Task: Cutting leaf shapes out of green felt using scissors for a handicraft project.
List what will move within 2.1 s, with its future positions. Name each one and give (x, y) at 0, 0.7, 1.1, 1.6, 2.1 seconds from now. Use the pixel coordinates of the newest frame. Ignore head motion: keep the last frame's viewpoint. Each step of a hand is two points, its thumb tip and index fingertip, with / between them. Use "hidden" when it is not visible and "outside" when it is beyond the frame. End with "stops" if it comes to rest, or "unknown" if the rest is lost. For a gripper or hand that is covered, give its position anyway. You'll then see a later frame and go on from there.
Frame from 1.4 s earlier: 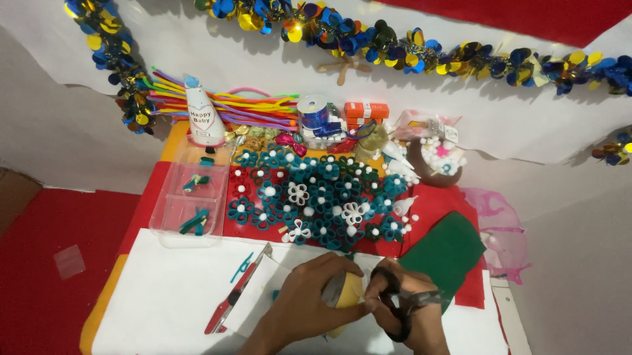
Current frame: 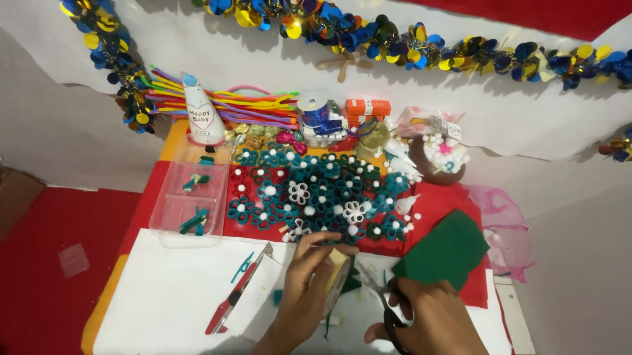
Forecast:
roll of tape: (336, 279) (335, 282) (281, 281) (234, 280) (234, 280)
black-handled scissors: (384, 296) (375, 293) (378, 289) (373, 312) (373, 324)
small piece of tape: hidden (348, 268) (356, 262) (340, 287) (338, 310)
left hand: (326, 254)/(356, 253) (334, 267)/(356, 244) (303, 260)/(302, 233) (323, 283)/(331, 264) (339, 300)/(344, 297)
right hand: (360, 335)/(397, 313) (356, 326)/(393, 305) (358, 308)/(386, 303) (357, 338)/(382, 329) (363, 351)/(389, 338)

